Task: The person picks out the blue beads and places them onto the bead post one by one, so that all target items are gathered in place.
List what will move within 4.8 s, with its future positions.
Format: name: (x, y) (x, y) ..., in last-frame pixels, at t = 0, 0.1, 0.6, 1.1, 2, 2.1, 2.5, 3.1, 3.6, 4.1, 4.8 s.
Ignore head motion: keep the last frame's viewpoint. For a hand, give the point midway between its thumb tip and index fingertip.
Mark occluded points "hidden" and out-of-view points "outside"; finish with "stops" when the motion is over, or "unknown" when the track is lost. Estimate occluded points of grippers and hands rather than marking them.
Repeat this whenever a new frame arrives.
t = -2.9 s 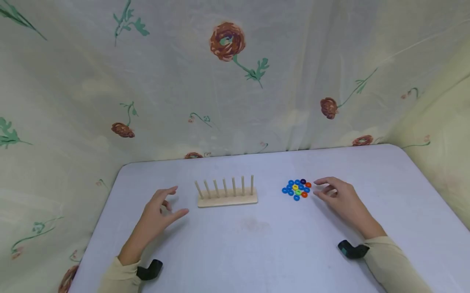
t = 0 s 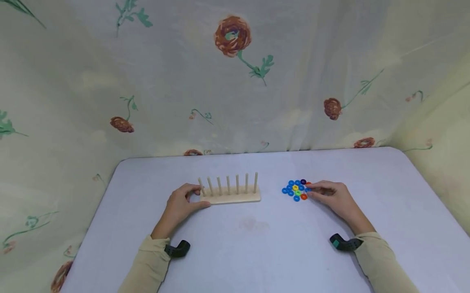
blue ring bead: (308, 190) (308, 189) (292, 183) (269, 171) (214, 173) (209, 173) (199, 176) (199, 179) (205, 196) stops
right hand: (307, 187) (307, 187) (293, 180) (270, 170) (217, 172) (213, 172) (204, 175) (204, 176) (204, 175) (208, 173) (238, 168)

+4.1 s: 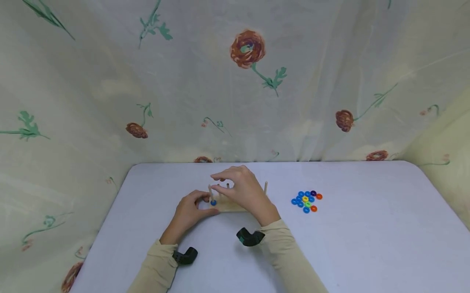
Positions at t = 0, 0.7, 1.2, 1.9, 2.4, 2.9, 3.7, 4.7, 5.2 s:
blue ring bead: (306, 210) (306, 210) (306, 210) (306, 210) (305, 210) (300, 204) (299, 199) (272, 176) (248, 177)
right hand: (218, 180) (248, 176) (277, 179) (303, 202) (305, 207) (304, 204) (300, 197) (274, 176) (251, 176)

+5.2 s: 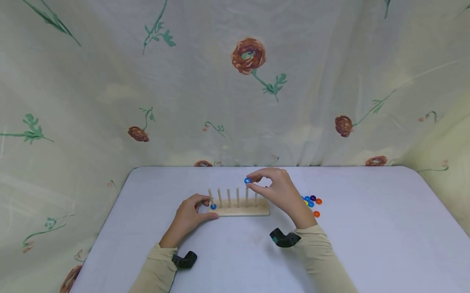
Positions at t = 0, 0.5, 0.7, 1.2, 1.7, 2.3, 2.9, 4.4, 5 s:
blue ring bead: (248, 181) (228, 184) (221, 185) (210, 187) (210, 190) (213, 205) stops
right hand: (251, 180) (232, 183) (226, 184) (216, 186) (215, 187) (215, 186) (222, 182) (292, 192) (294, 202)

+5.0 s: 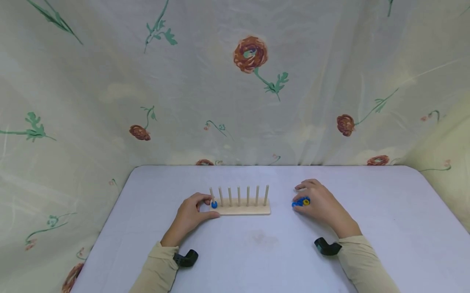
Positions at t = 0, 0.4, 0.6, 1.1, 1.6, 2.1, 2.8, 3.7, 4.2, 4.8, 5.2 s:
blue ring bead: (295, 204) (293, 201) (292, 199) (291, 198) (290, 196) (283, 188) (257, 174) (217, 182) (210, 189) (210, 187) (214, 202)
right hand: (295, 201) (293, 200) (293, 197) (292, 196) (291, 194) (284, 186) (260, 173) (222, 181) (216, 187) stops

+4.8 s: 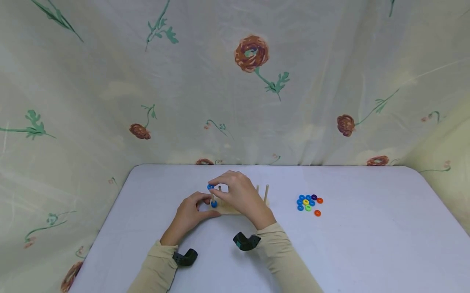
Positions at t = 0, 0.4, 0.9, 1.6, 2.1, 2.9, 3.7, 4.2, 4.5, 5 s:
blue ring bead: (210, 186) (214, 202) stops
blue ring bead: (300, 208) (300, 208) (300, 208) (300, 208) (300, 208) (300, 208) (301, 207) (299, 205) (298, 200) (297, 198)
right hand: (216, 185) (216, 185) (217, 185) (228, 180) (254, 175) (291, 189) (301, 205) (300, 202) (298, 198) (297, 196)

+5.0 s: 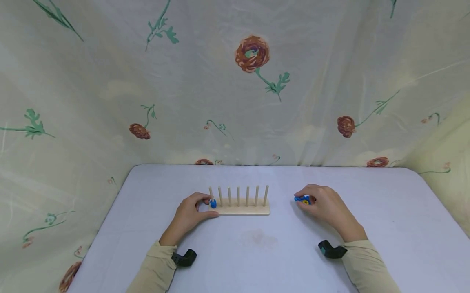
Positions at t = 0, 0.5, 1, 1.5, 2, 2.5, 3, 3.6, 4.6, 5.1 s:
blue ring bead: (297, 199) (296, 197) (290, 190) (268, 180) (239, 182) (216, 184) (210, 188) (213, 201) stops
right hand: (297, 197) (296, 195) (290, 188) (270, 179) (242, 181) (221, 183) (216, 186) (215, 186) (225, 181) (253, 175)

